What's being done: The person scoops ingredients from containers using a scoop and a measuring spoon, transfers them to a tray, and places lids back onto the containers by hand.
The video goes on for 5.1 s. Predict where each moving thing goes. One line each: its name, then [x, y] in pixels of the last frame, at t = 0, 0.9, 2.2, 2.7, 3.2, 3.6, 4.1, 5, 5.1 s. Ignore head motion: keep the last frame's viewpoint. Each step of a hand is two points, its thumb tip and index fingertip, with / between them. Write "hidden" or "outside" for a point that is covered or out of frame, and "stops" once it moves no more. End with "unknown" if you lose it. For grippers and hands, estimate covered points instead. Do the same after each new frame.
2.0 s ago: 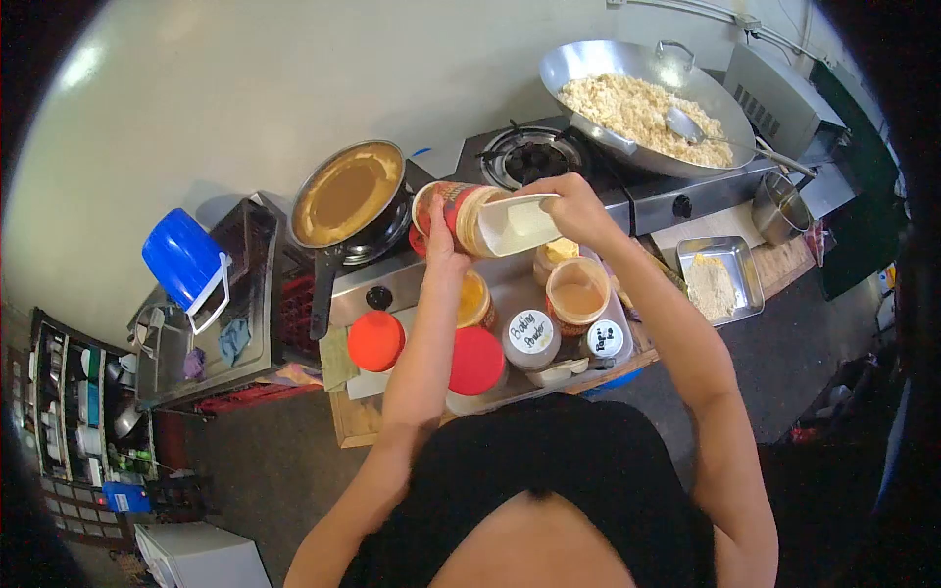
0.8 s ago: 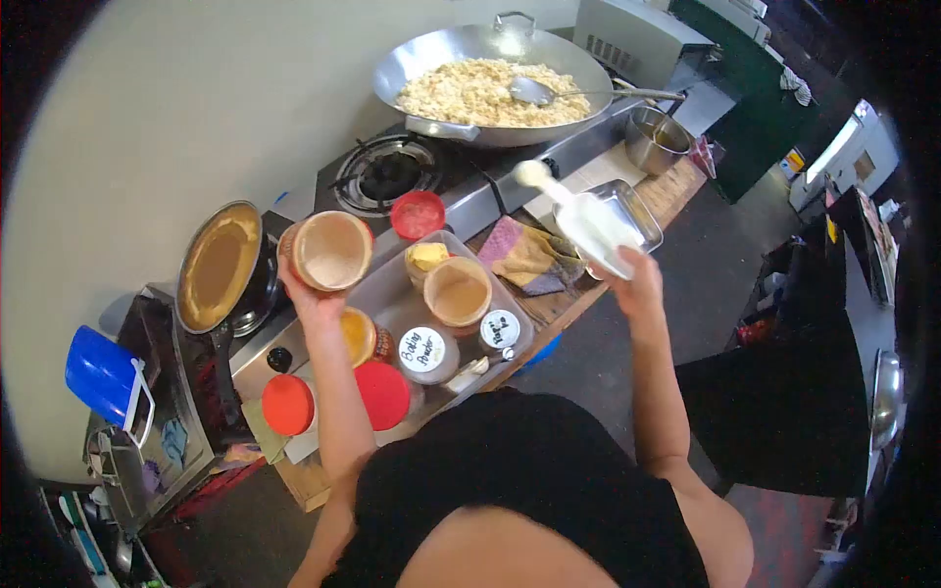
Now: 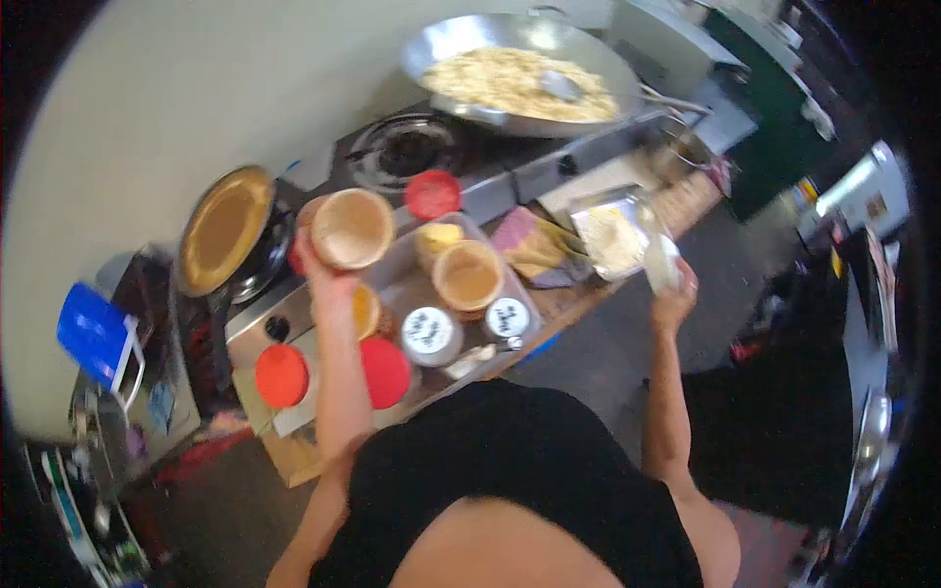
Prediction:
white double-ended plastic scoop: [659, 254] [362, 224] [356, 256] [353, 255] [356, 237] [348, 237] [374, 239] [462, 228] [509, 221]
left hand: [300, 226]/[329, 207] [295, 214]/[333, 188] [290, 224]/[327, 200] stops
right hand: [671, 287]/[679, 260] [408, 255]/[374, 234] [400, 270]/[361, 267] [404, 257]/[366, 265] [406, 240]/[368, 239] [392, 249]/[357, 240] [404, 213]/[377, 207] [508, 246]/[495, 222] [551, 248]/[534, 224]

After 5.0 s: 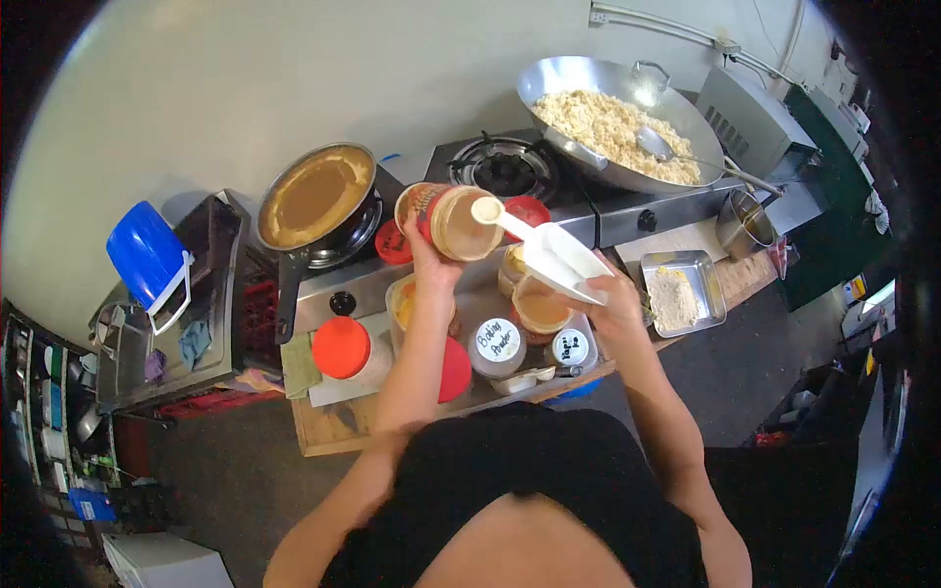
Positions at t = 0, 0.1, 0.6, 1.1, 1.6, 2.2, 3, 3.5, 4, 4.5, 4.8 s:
white double-ended plastic scoop: [553, 254] [595, 258] [722, 302] [724, 298] [713, 319] [564, 184] [487, 192] [565, 237] [538, 287] [551, 294] [579, 274]
open red-labeled jar of beige powder: [450, 220] [449, 220] [440, 225] [432, 228] [421, 232] [476, 248] [481, 273] [482, 285] stops
left hand: [407, 210]/[443, 197] [402, 212]/[436, 200] [396, 214]/[425, 198] [402, 217]/[434, 205] [385, 224]/[419, 204] [430, 248]/[475, 230] [454, 281]/[485, 267] [425, 293]/[466, 288] [443, 316]/[418, 283] stops
right hand: [591, 280]/[581, 256] [627, 290]/[616, 266] [725, 334]/[733, 307] [725, 338]/[725, 308] [718, 348]/[729, 322] [579, 224]/[560, 212] [510, 218]/[498, 219] [610, 233]/[588, 208] [562, 287]/[542, 276] [574, 269]/[553, 267] [611, 245]/[592, 242]

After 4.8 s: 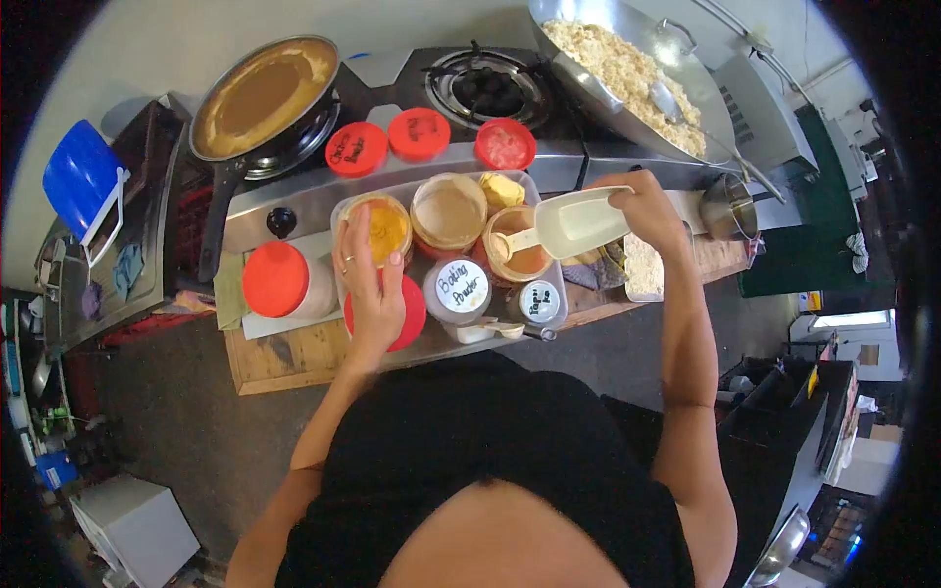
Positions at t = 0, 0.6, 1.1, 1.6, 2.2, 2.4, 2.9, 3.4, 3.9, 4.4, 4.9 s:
white double-ended plastic scoop: [569, 225] [602, 240] [604, 248] [702, 278] [696, 295] [698, 279] [516, 235] [544, 233] [598, 244] [658, 248] [685, 273]
right hand: [615, 203]/[591, 193] [645, 231]/[629, 216] [643, 244]/[633, 229] [720, 307]/[720, 287] [704, 328]/[718, 306] [710, 311]/[713, 292] [539, 245]/[519, 226] [581, 204]/[553, 196] [639, 242]/[629, 222] [687, 266]/[678, 247] [687, 309]/[690, 281]

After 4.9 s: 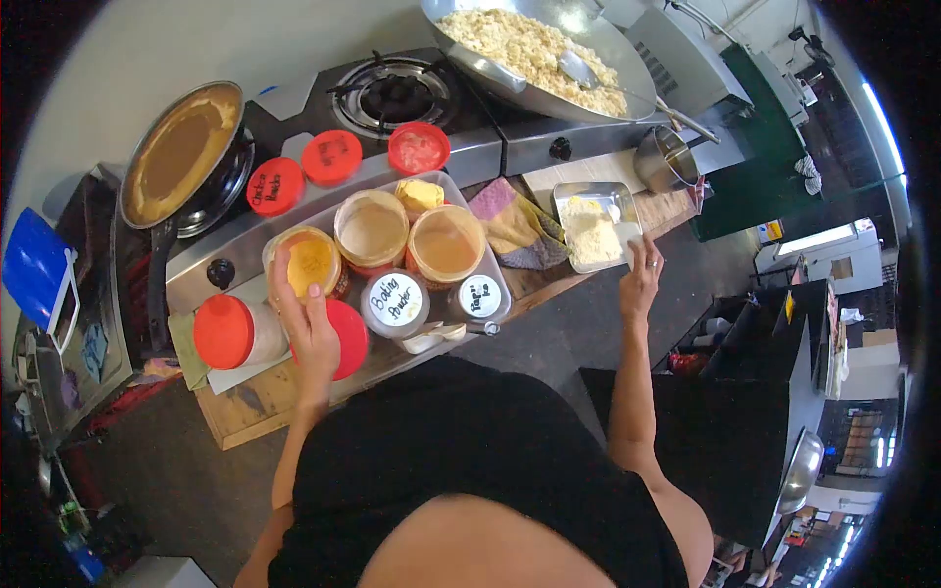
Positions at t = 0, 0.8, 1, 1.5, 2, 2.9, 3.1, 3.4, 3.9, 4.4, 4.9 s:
white double-ended plastic scoop: [626, 234] [522, 226] [439, 234] [448, 242] [516, 236] [636, 233] [632, 241] [640, 237] [587, 214] [427, 246] [491, 222]
right hand: [637, 269]/[633, 241] [588, 214]/[557, 189] [470, 226]/[449, 211] [485, 216]/[459, 207] [574, 216]/[549, 201] [661, 257]/[660, 235] [652, 264]/[655, 241] [648, 266]/[652, 242] [631, 234]/[620, 209] [437, 243]/[423, 225] [533, 187]/[510, 179]

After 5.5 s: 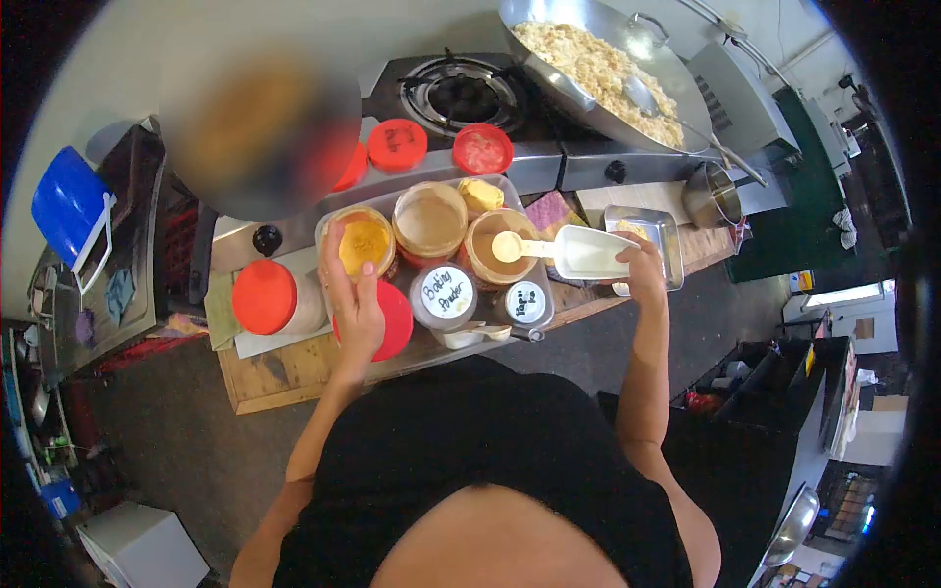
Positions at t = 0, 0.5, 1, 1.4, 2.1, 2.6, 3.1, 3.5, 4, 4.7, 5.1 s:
white double-ended plastic scoop: [581, 251] [684, 266] [677, 270] [641, 249] [494, 247] [569, 241] [597, 250] [681, 271] [688, 281] [491, 238] [507, 241]
right hand: [621, 256]/[608, 237] [700, 296]/[705, 276] [681, 303]/[683, 279] [682, 275]/[676, 249] [516, 220]/[506, 211] [623, 229]/[609, 215] [640, 261]/[634, 243] [701, 297]/[708, 280] [697, 307]/[710, 291] [507, 229]/[501, 215] [540, 214]/[520, 207]

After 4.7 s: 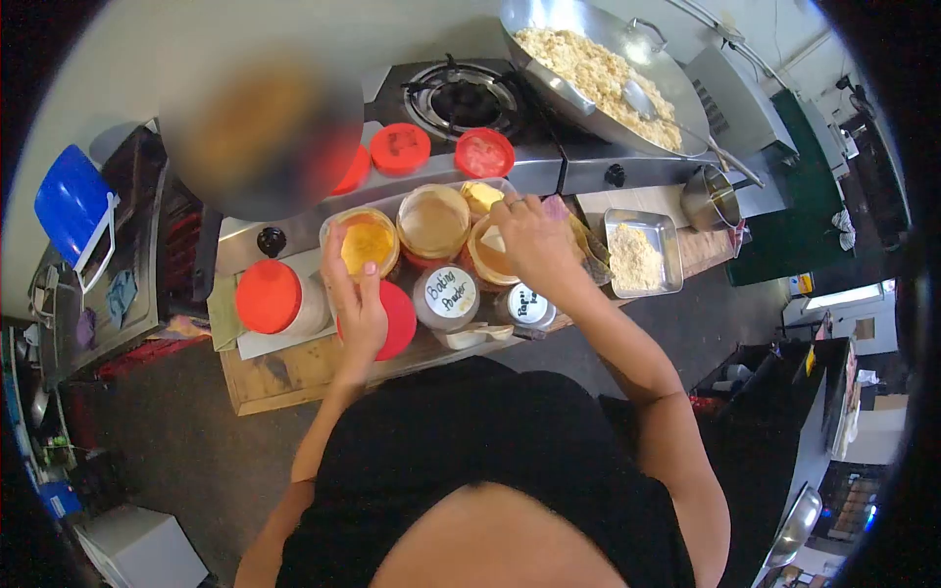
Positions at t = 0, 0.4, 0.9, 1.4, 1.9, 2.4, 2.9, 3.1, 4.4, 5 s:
white double-ended plastic scoop: [494, 238] [509, 241] [583, 248] [609, 255] [666, 270] [681, 268] [496, 238] [490, 254] [586, 251] [590, 253]
right hand: [509, 229]/[503, 216] [541, 215]/[521, 208] [627, 243]/[615, 227] [647, 268]/[635, 250] [675, 299]/[678, 278] [700, 301]/[702, 281] [513, 233]/[498, 214] [500, 246]/[489, 231] [632, 254]/[618, 233] [633, 259]/[622, 240]

